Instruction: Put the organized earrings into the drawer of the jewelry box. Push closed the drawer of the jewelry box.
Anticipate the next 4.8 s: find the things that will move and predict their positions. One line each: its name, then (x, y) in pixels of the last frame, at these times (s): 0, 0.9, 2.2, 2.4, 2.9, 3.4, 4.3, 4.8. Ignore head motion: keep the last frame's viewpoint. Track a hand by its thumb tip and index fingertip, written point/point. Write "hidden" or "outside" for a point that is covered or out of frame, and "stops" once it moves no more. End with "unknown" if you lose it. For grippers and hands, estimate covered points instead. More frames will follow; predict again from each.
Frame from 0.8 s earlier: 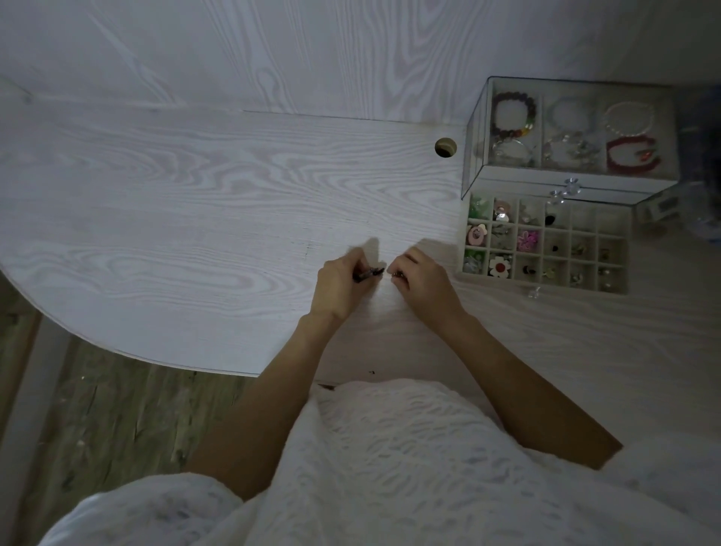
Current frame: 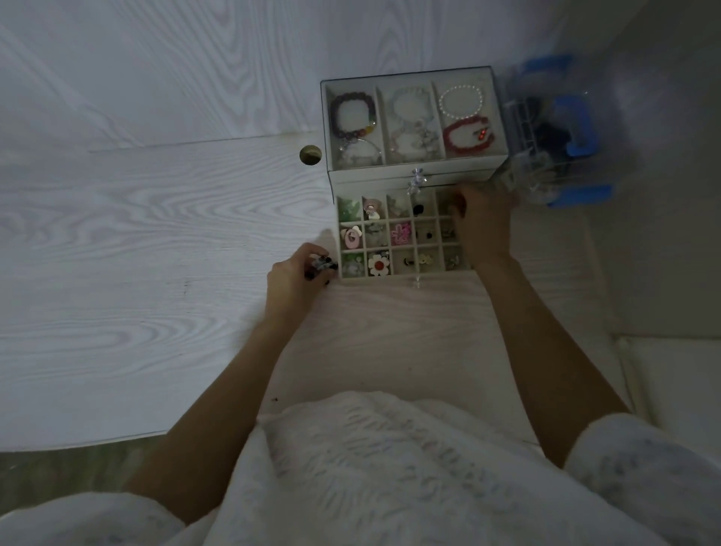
dark earrings: (321, 266) (476, 189) (471, 202) (471, 202) (469, 201) (473, 198) (473, 198) hidden
jewelry box drawer with small compartments: (406, 233) (406, 233) (406, 233) (406, 233) (406, 233) (406, 233) (414, 229) (407, 197)
left hand: (331, 270)/(324, 255) (479, 194)/(482, 177) (464, 210)/(480, 185) (449, 227)/(457, 211) (448, 227)/(457, 209) (428, 236)/(434, 228) (352, 262)/(344, 243) (349, 218)/(316, 176)
right hand: (457, 205)/(453, 194) (475, 253)/(480, 226) (483, 245)/(488, 217) (480, 232)/(480, 207) (477, 220)/(477, 203) (475, 232)/(474, 204) (440, 275)/(489, 249) (420, 237)/(443, 204)

